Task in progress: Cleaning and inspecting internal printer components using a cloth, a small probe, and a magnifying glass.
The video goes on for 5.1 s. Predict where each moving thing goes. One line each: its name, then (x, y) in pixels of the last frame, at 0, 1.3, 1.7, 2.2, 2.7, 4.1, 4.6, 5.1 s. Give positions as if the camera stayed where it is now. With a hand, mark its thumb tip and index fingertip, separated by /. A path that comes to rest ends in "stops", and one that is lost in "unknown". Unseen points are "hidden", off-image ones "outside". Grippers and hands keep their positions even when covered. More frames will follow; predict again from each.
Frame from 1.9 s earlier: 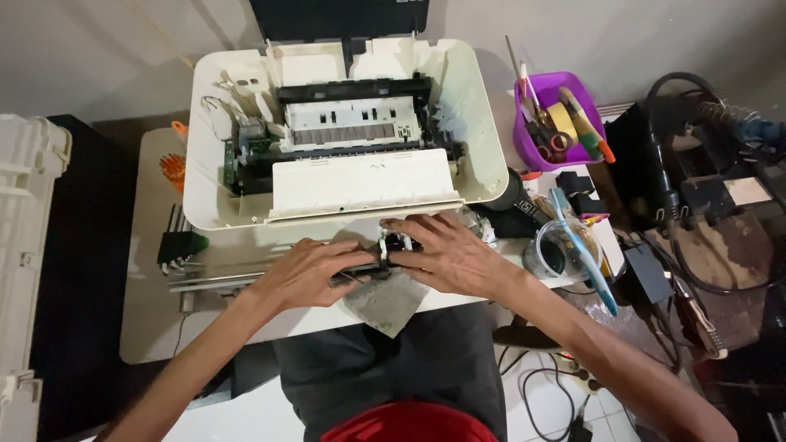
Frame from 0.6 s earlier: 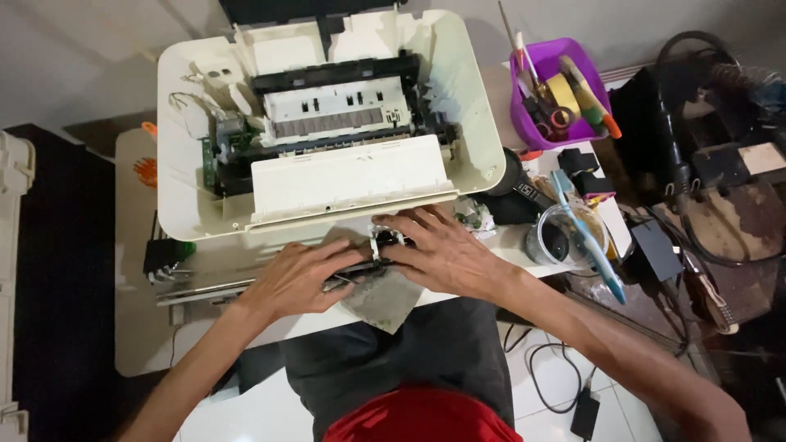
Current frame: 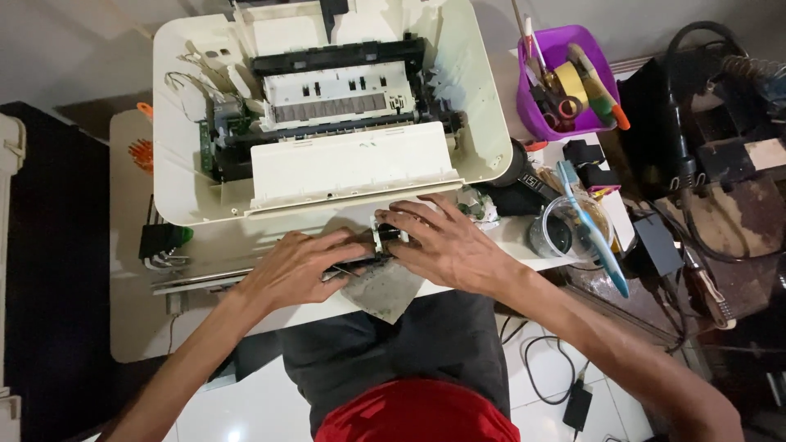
left hand: (345, 270)/(373, 254) (353, 266)/(370, 252) (355, 269)/(371, 251) (357, 264)/(373, 251) (355, 261)/(372, 253) (352, 273)/(365, 259) (352, 278)/(350, 263) (363, 270)/(362, 255)
right hand: (396, 256)/(398, 251) (392, 252)/(384, 242) (392, 251)/(387, 239) (393, 252)/(379, 250) (394, 250)/(381, 249) (407, 261)/(391, 231) (422, 269)/(437, 210) (424, 287)/(434, 267)

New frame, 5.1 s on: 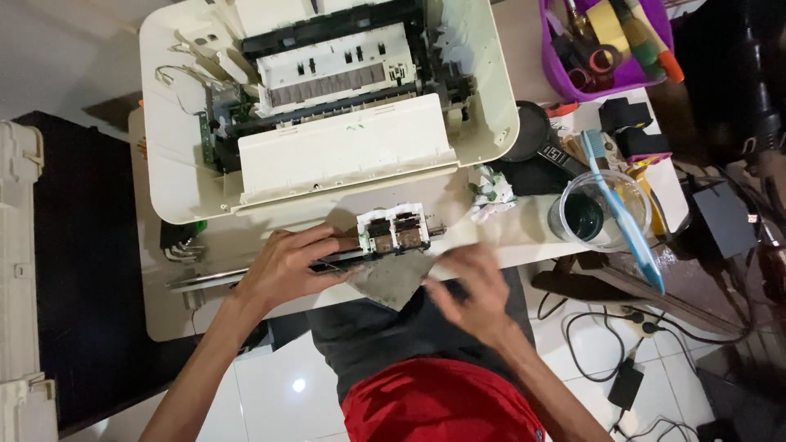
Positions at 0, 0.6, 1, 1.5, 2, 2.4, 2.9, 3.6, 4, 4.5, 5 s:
thin metal probe with orange grip: (332, 266) (349, 279) (360, 287) (438, 279) (425, 280) (419, 286) (415, 281) (418, 273) stops
left hand: (355, 263)/(353, 248) (343, 258)/(337, 252) (352, 270)/(342, 249) (349, 267)/(352, 258) (354, 261)/(358, 261) stops
right hand: (422, 278)/(432, 258) (343, 272)/(327, 267) (411, 303)/(378, 290) (414, 292)/(421, 283) (401, 273)/(404, 267) (396, 270)/(393, 260) (395, 276)/(399, 267) (409, 256)/(407, 267) (395, 267)/(402, 257) (395, 259)/(397, 261) (399, 261)/(403, 259)

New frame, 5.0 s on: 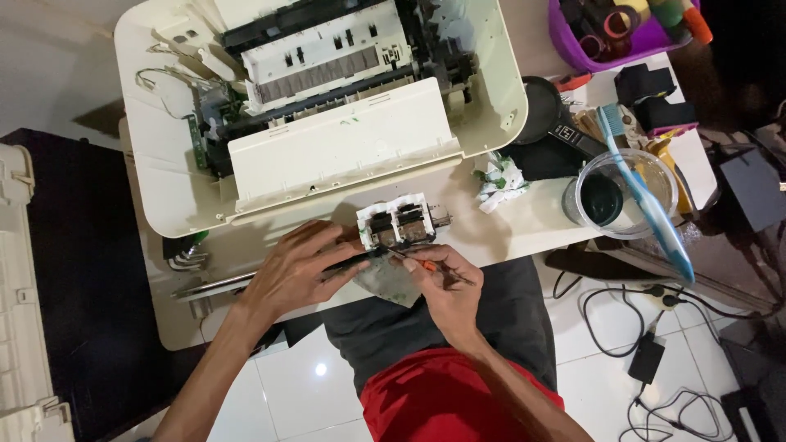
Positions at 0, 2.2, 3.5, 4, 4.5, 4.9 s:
black magnifying glass: (558, 126) (558, 126) (558, 126) (592, 102) outside (496, 292)
left hand: (362, 260)/(361, 257) (353, 270)/(362, 246) (348, 266)/(354, 243) (350, 262)/(353, 237) (353, 263)/(359, 238) (354, 267)/(358, 247)
right hand: (406, 259)/(411, 256) (552, 306)/(513, 322) (605, 142)/(626, 149) (658, 108)/(653, 97) outside (561, 303)/(543, 289)

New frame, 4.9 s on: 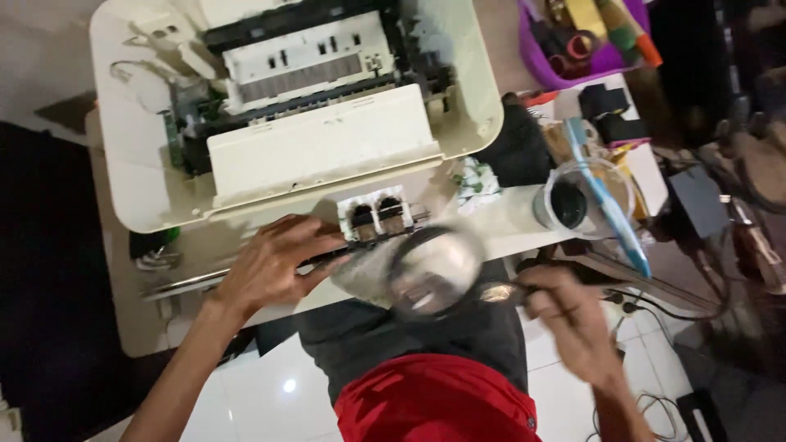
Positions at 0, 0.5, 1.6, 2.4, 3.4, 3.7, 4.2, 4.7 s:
black magnifying glass: (476, 287) (426, 313) (429, 334) (430, 336) (431, 336) (430, 334) (431, 332) (435, 328)
thin metal probe with orange grip: hidden (504, 337) (513, 363) (515, 367) (515, 365) stops
left hand: (337, 265)/(341, 243) (336, 268)/(341, 249) (333, 269)/(335, 253) (339, 267)/(336, 255) (341, 267)/(338, 252) (337, 267)/(328, 253) (330, 277)/(328, 262) (331, 275)/(332, 254)
right hand: (537, 296)/(520, 284) (483, 318)/(466, 310) (490, 338)/(473, 325) (491, 340)/(475, 327) (493, 339)/(476, 328) (489, 338)/(473, 326) (489, 338)/(474, 327) (494, 332)/(477, 322)

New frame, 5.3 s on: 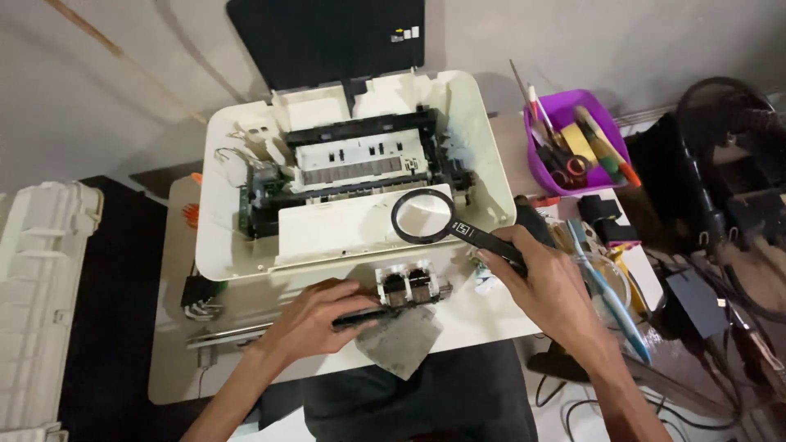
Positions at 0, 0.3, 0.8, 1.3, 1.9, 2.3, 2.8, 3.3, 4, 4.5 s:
thin metal probe with orange grip: hidden hidden hidden (445, 361) (442, 334) (446, 322) (442, 318) (444, 317) (441, 320) (437, 319)
right hand: (487, 261)/(496, 243) (482, 258)/(494, 226) (513, 313)/(514, 330) (469, 341)/(431, 361) (419, 332)/(422, 318) (433, 312)/(428, 310) (429, 304)/(426, 308) (435, 303)/(427, 312) (434, 305)/(430, 304) (434, 309)/(427, 311)

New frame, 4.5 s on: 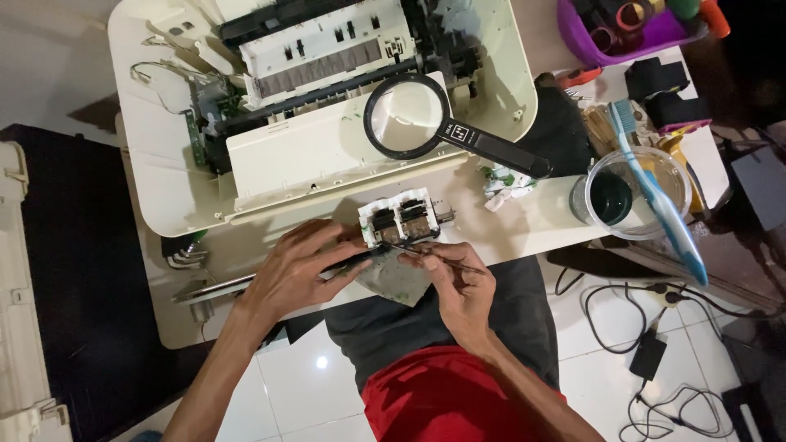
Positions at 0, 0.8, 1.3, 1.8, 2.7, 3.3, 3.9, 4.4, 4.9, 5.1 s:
thin metal probe with orange grip: (436, 257) (439, 259) (438, 260) (434, 268) (438, 283) (440, 269) (439, 265) (438, 261) stops
right hand: (431, 246)/(425, 248) (421, 257)/(420, 258) (424, 256)/(421, 261) (418, 263)/(417, 262) (413, 278)/(407, 262) (412, 269)/(415, 255) (422, 249)/(422, 250) (445, 256)/(437, 258) (427, 258)/(425, 257) (425, 256)/(427, 253)

